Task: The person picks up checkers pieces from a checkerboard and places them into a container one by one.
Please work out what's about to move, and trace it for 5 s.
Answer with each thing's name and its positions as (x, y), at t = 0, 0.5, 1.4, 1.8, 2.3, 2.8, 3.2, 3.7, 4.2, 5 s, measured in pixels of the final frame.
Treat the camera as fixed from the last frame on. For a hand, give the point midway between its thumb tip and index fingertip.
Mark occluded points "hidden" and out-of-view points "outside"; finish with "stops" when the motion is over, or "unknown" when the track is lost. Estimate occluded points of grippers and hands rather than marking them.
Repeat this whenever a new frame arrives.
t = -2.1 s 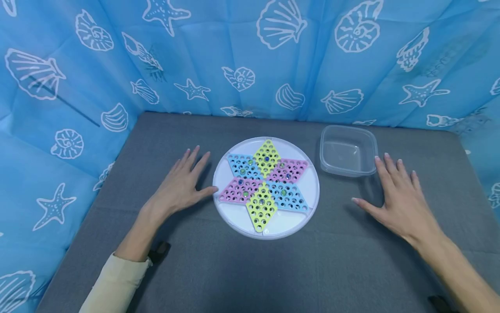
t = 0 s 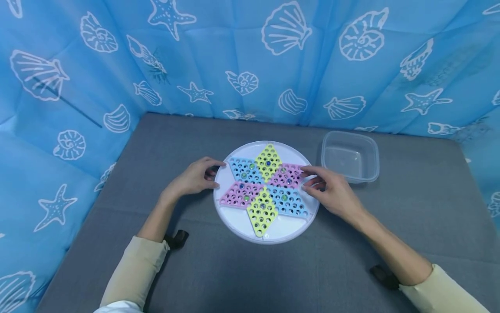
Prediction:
blue glass marble: (290, 181) (290, 181) (289, 180) (290, 178) (298, 171) (316, 161) (325, 153) (333, 146) (329, 145) (328, 151)
right hand: (308, 179) (301, 181) (292, 182) (293, 181) (300, 175) (319, 163) (329, 156) (338, 148) (334, 145) (333, 151)

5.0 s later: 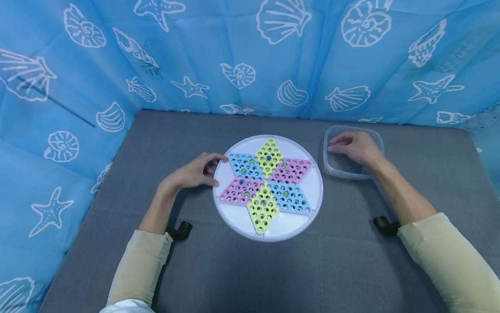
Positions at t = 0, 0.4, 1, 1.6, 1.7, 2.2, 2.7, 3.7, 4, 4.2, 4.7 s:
right hand: (336, 145) (334, 150) (332, 156) (331, 154) (333, 152) (330, 144) (310, 149) (290, 158) (290, 162) (288, 165) (286, 167)

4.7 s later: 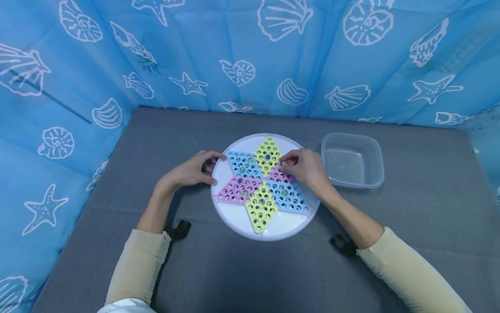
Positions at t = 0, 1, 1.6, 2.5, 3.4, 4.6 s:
yellow-green glass marble: (284, 163) (282, 157) (293, 153) (324, 149) (335, 150) (328, 153)
right hand: (285, 166) (285, 160) (296, 155) (326, 151) (337, 150) (333, 154)

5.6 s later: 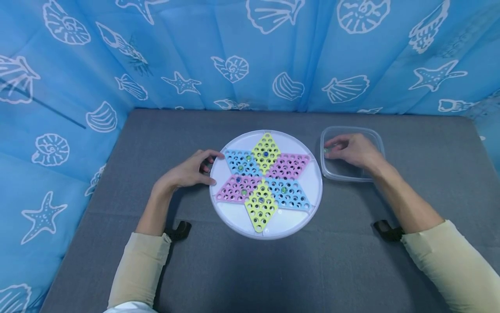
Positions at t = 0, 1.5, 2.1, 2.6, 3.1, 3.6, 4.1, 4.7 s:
green glass marble: (284, 190) (284, 190) (284, 190) (284, 190) (284, 190) (284, 189) (284, 186) (287, 178)
right hand: (332, 150) (307, 164) (301, 175) (293, 184) (289, 190) (288, 191) (288, 188) (291, 182)

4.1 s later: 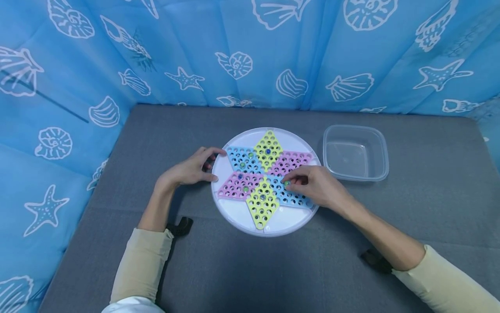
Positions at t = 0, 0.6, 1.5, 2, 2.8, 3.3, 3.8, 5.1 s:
green glass marble: (287, 183) (289, 176) (305, 162) (318, 155) (333, 146) (336, 146) (335, 147) (331, 153)
right hand: (290, 186) (293, 180) (310, 166) (322, 156) (336, 147) (339, 147) (340, 148) (333, 157)

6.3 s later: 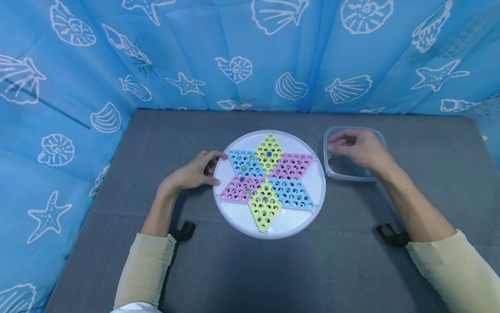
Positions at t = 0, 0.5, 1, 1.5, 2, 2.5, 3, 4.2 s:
right hand: (335, 144) (327, 142) (313, 145) (291, 149) (280, 153) (274, 154) (271, 155) (277, 155)

